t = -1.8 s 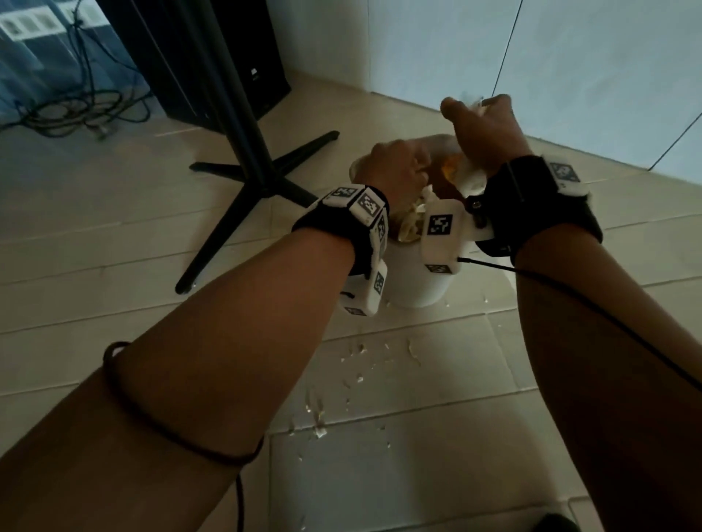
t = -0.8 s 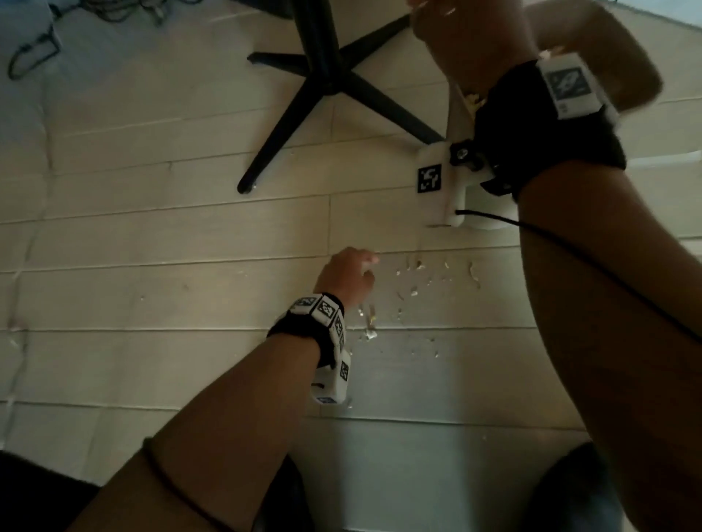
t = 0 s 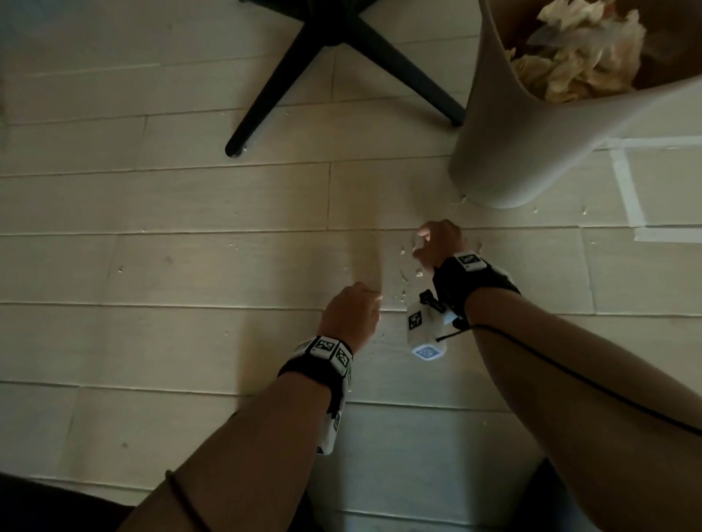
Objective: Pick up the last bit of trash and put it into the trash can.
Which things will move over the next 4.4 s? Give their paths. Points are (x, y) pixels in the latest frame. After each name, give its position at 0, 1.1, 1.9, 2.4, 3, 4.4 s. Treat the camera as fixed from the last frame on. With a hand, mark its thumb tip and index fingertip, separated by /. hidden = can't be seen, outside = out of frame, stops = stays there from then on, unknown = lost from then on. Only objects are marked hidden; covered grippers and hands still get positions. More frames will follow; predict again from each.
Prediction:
small pale scraps: (381, 308) (381, 308) (381, 308) (381, 308) (415, 281) (411, 277)
left hand: (377, 306)/(379, 301) (414, 269)/(420, 270) (398, 253)/(399, 256) (403, 245)/(406, 247) (404, 274)/(407, 275) outside
right hand: (420, 250)/(421, 234) (476, 255)/(473, 248) (464, 249)/(455, 245) (439, 244)/(429, 244) (422, 242)/(413, 241) outside

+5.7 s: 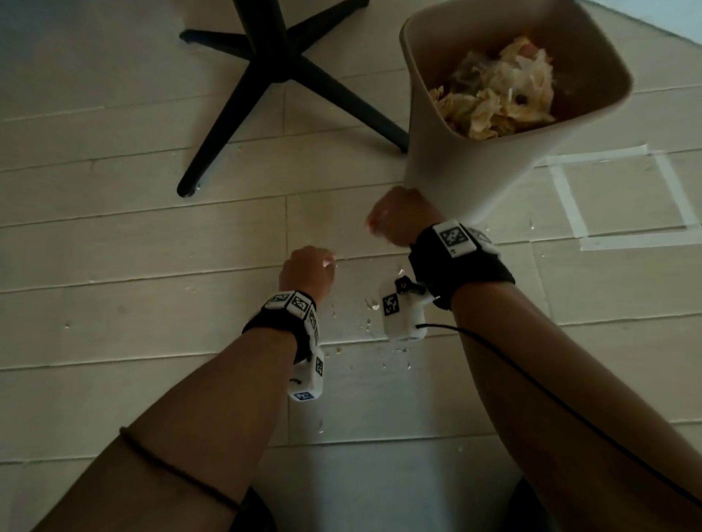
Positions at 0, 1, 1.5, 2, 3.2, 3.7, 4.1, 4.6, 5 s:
left hand: (331, 263)/(336, 258) (374, 304)/(374, 304) (359, 313)/(363, 306) (385, 123)/(387, 123) (384, 153)/(388, 145) (414, 226)/(415, 222) (420, 226)/(413, 234) (380, 227)/(378, 229) (370, 131)/(370, 131)
right hand: (373, 218)/(377, 217) (404, 289)/(407, 273) (420, 279)/(416, 279) (419, 288)/(406, 277) (418, 286)/(417, 275) (445, 268)/(437, 263) (461, 264)/(460, 257) (560, 190)/(569, 187) (561, 96)/(543, 64)

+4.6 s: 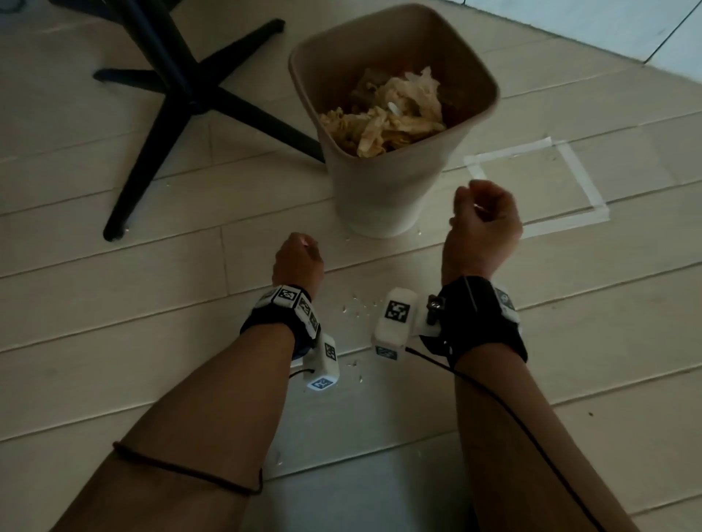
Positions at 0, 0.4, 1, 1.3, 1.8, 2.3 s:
beige trash can: (389, 126) (389, 126) (389, 126) (387, 126) (388, 122) (416, 103)
left hand: (311, 242)/(311, 244) (271, 153)/(273, 152) (338, 103)/(361, 90) (352, 96)/(345, 98) (356, 110)/(351, 92) (300, 109)/(291, 70)
right hand: (460, 189)/(468, 184) (432, 103)/(412, 75) (441, 103)/(500, 104) (402, 134)/(428, 146) (395, 136)/(411, 140) (412, 116)/(436, 110)

